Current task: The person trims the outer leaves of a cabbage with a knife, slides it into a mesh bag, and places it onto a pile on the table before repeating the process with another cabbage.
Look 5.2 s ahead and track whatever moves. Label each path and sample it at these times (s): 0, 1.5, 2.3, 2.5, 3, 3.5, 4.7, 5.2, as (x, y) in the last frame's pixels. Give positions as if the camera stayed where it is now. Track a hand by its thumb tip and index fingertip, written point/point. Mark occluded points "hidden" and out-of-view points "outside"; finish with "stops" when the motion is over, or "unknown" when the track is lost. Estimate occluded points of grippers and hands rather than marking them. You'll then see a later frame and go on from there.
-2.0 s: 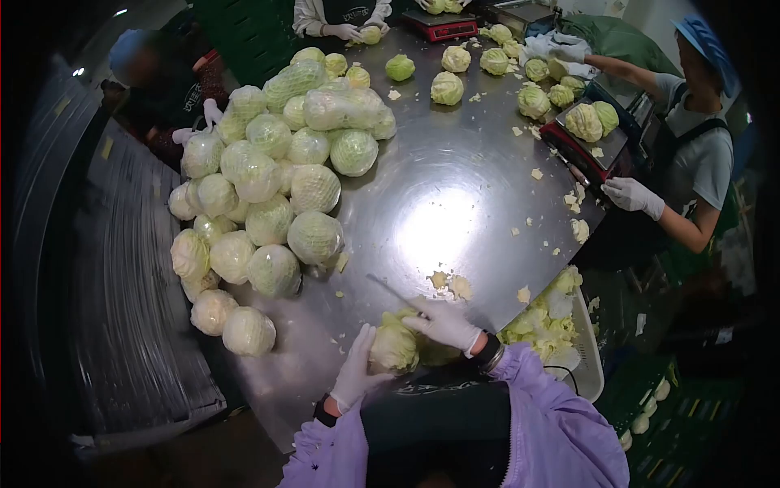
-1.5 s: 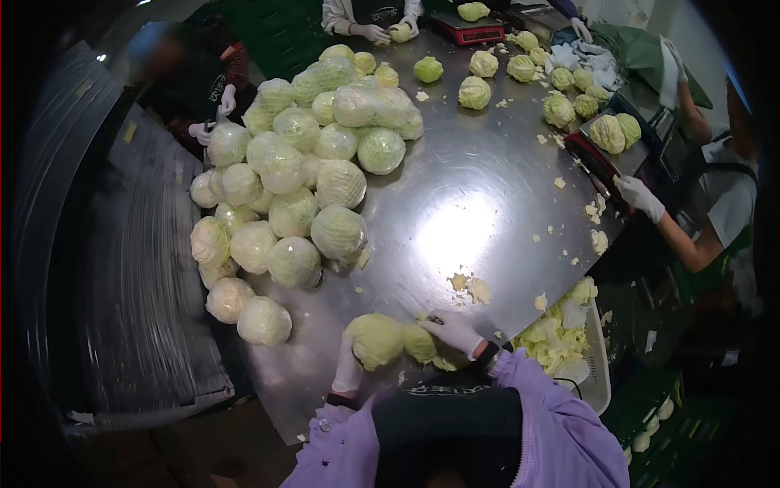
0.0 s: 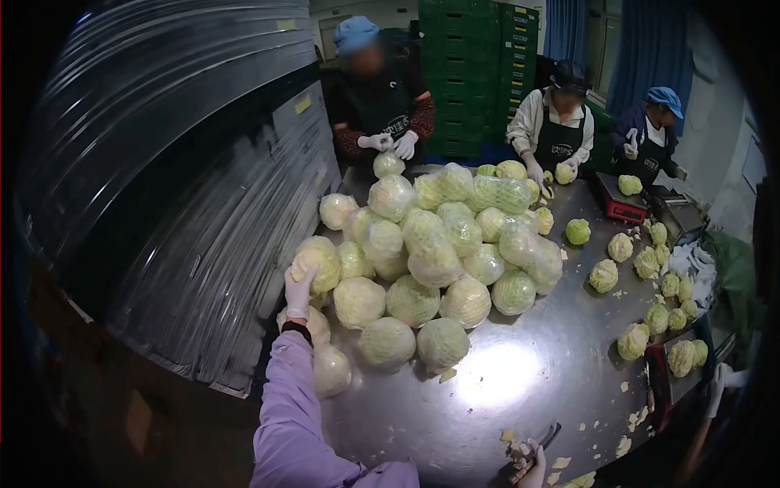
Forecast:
curved trimming knife: (542, 444) (501, 484) (494, 460) (502, 459) (519, 449) (510, 449) (497, 458) (502, 435)
pale yellowish cabbage: (316, 264) (522, 466) (522, 481) (503, 482) (508, 469) (512, 474) (496, 471) (497, 467)
left hand: (314, 268)/(300, 262) (485, 480)/(486, 437) (485, 481)/(487, 442) (463, 484)/(464, 441) (482, 475)/(473, 431) (483, 481)/(475, 437) (461, 473)/(452, 431) (465, 473)/(462, 433)
right hand: (540, 446)/(528, 448) outside (487, 476)/(487, 471) (488, 478)/(481, 477) (510, 465)/(515, 461) (502, 462)/(506, 453) (492, 461)/(508, 447) (498, 450)/(500, 445)

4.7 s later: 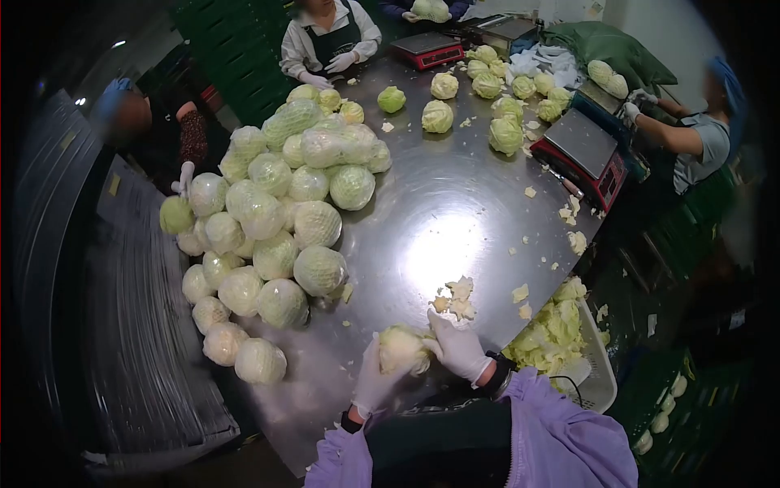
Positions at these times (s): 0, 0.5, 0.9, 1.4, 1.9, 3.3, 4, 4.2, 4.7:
curved trimming knife: (429, 333) (429, 308) (448, 309) (410, 345) (427, 319) (473, 305) (493, 240) (484, 273) (462, 319)
pale yellowish cabbage: (402, 350) (414, 340) (388, 354) (423, 343) (433, 344) (417, 322) (467, 140) stops
left hand: (410, 367)/(374, 336) (416, 364)/(384, 332) (380, 377)/(372, 342) (436, 366)/(411, 346) (441, 363)/(413, 337) (370, 319)/(395, 306) (349, 335)/(346, 324) (265, 327)/(257, 319) (236, 279)/(217, 276)
right hand: (425, 339)/(433, 317) (435, 324)/(437, 318) (449, 329)/(450, 332) (431, 355)/(435, 332) (434, 340)/(438, 324) (462, 336)/(460, 310) (496, 215)/(482, 213) (480, 257)/(466, 263) (451, 327)/(449, 340)

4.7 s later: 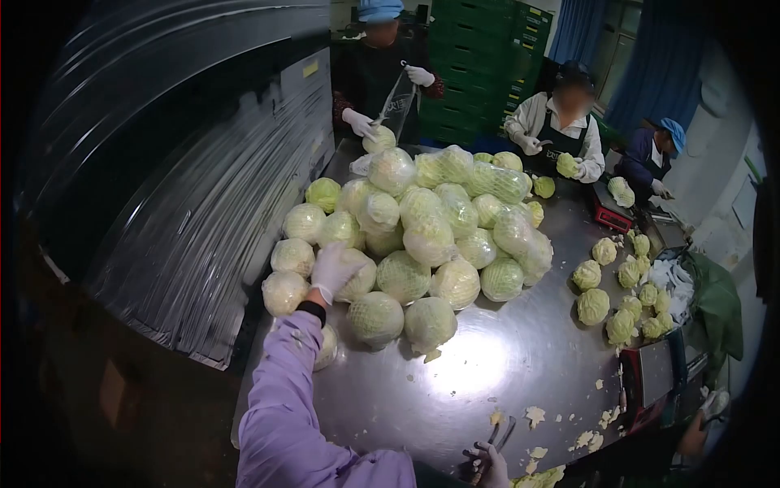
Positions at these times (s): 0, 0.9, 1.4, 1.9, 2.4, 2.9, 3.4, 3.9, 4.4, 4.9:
curved trimming knife: (500, 444) (433, 398) (479, 422) (447, 450) (444, 445) (448, 448) (463, 456) (495, 436) (511, 425) (527, 434)
round green cabbage: (374, 318) (396, 397) (432, 440) (419, 445) (422, 443) (425, 441) (428, 448) (455, 461) (468, 463) (466, 459)
white mesh sleeve with plastic wrap: (374, 318) (396, 397) (432, 440) (418, 445) (421, 443) (423, 441) (426, 448) (452, 460) (468, 463) (452, 442)
left hand: (366, 268)/(347, 246) (392, 412)/(373, 374) (432, 457)/(431, 412) (429, 465)/(406, 421) (430, 457)/(410, 417) (429, 453)/(411, 416) (421, 467)/(422, 417) (444, 475)/(462, 432) (453, 457)/(465, 442) (459, 440)/(468, 441)
right hand: (489, 444)/(475, 450) (424, 400)/(415, 395) (465, 439)/(468, 424) (451, 474)/(455, 462) (451, 472)/(455, 464) (454, 471)/(456, 467) (462, 470)/(464, 457) (479, 454)/(484, 456) (489, 457)/(480, 454) (513, 436)/(509, 434)

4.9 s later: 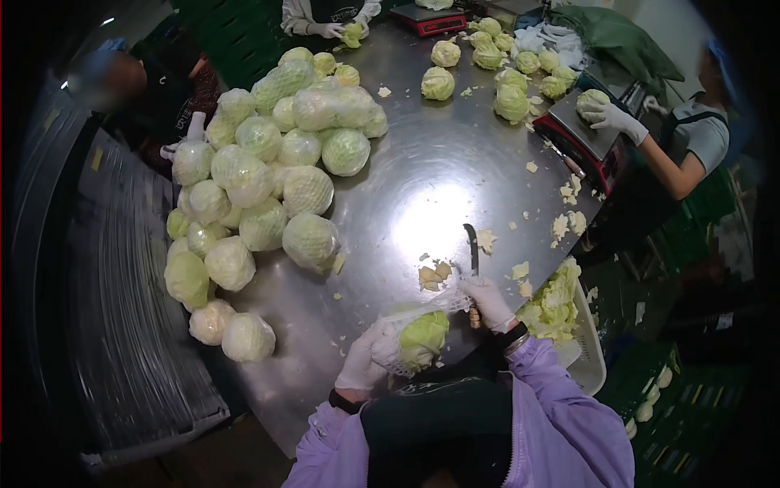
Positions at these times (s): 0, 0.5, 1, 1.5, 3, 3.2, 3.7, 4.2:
curved trimming knife: (474, 268) (419, 300) (430, 289) (560, 281) (452, 243) (452, 250) (450, 268) (450, 269)
round green cabbage: (417, 340) (394, 327) (371, 313) (386, 299) (438, 269) (440, 275) (428, 284) (394, 297)
white mesh sleeve with plastic wrap: (402, 329) (385, 333) (402, 312) (534, 341) hidden hidden hidden hidden
left hand: (387, 329)/(404, 322) (371, 323)/(389, 308) (412, 315)/(424, 308) (391, 312)/(372, 273) (447, 272)/(412, 240) (447, 280)/(417, 240) (429, 297)/(408, 267) (407, 316)/(391, 286)
right hand: (460, 281)/(457, 281) (415, 332)/(409, 309) (432, 302)/(418, 296) (543, 296)/(547, 283) (460, 250)/(460, 240) (470, 236)/(468, 233) (444, 292)/(455, 262) (444, 298)/(438, 284)

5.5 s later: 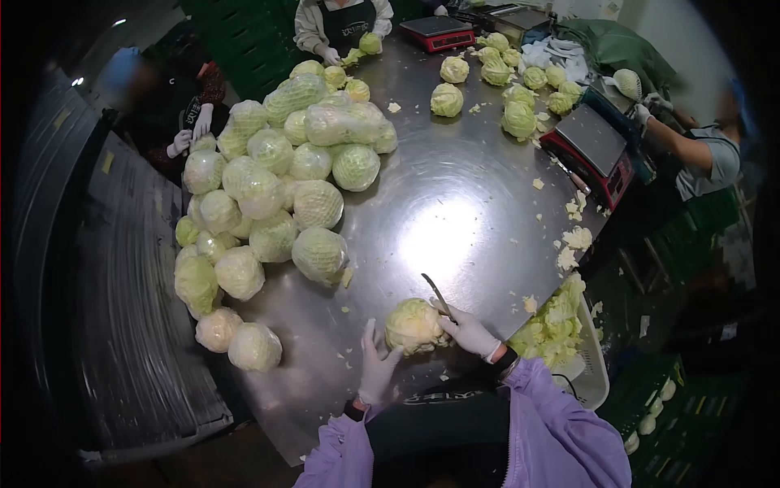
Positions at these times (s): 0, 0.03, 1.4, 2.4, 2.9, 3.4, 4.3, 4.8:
curved trimming knife: (440, 299) (438, 297) (427, 282) (429, 289) (543, 298) (451, 304) (437, 298) (433, 303)
round green cabbage: (413, 326) (412, 325) (402, 318) (360, 310) (370, 304) (420, 326) stops
left hand: (402, 345)/(376, 322) (409, 345)/(379, 317) (412, 343)/(378, 318) (371, 321)/(333, 301) (337, 301)/(363, 289) (410, 335)/(390, 314) (428, 350)/(404, 298) (436, 352)/(412, 302)
right hand: (440, 321)/(434, 304) (439, 321)/(433, 306) (428, 300)/(434, 281) (425, 313)/(422, 301) (541, 316)/(545, 299) (439, 331)/(439, 310) (443, 319)/(445, 315) (436, 326)/(438, 307)

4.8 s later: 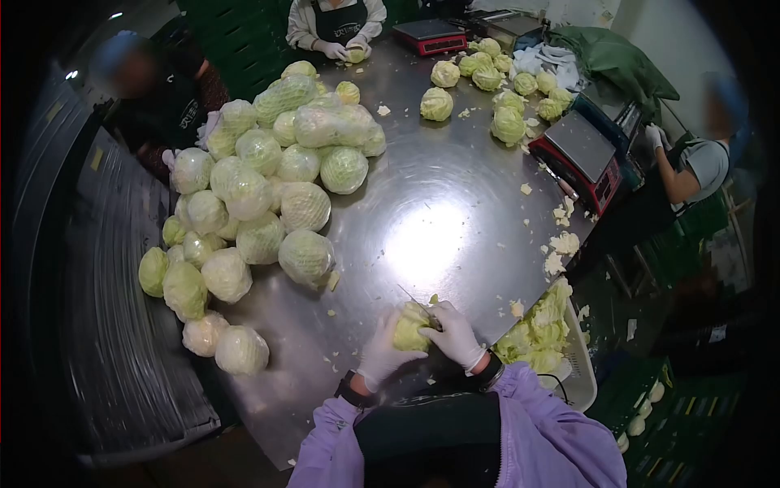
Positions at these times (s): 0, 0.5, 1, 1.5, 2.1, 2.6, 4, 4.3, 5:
curved trimming knife: (420, 307) (430, 310) (410, 327) (427, 303) (435, 306) (489, 291) (448, 290) (436, 327) (428, 319)
round green cabbage: (412, 328) (416, 327) (415, 323) (404, 334) (412, 333) (380, 324) (459, 95) stops
right hand: (424, 331)/(425, 312) (434, 330)/(441, 327) (421, 337)/(424, 329) (418, 331)/(428, 317) (426, 333)/(435, 327) (479, 314)/(484, 314) (436, 301)/(427, 315) (428, 344)/(419, 346) (421, 339)/(414, 341)

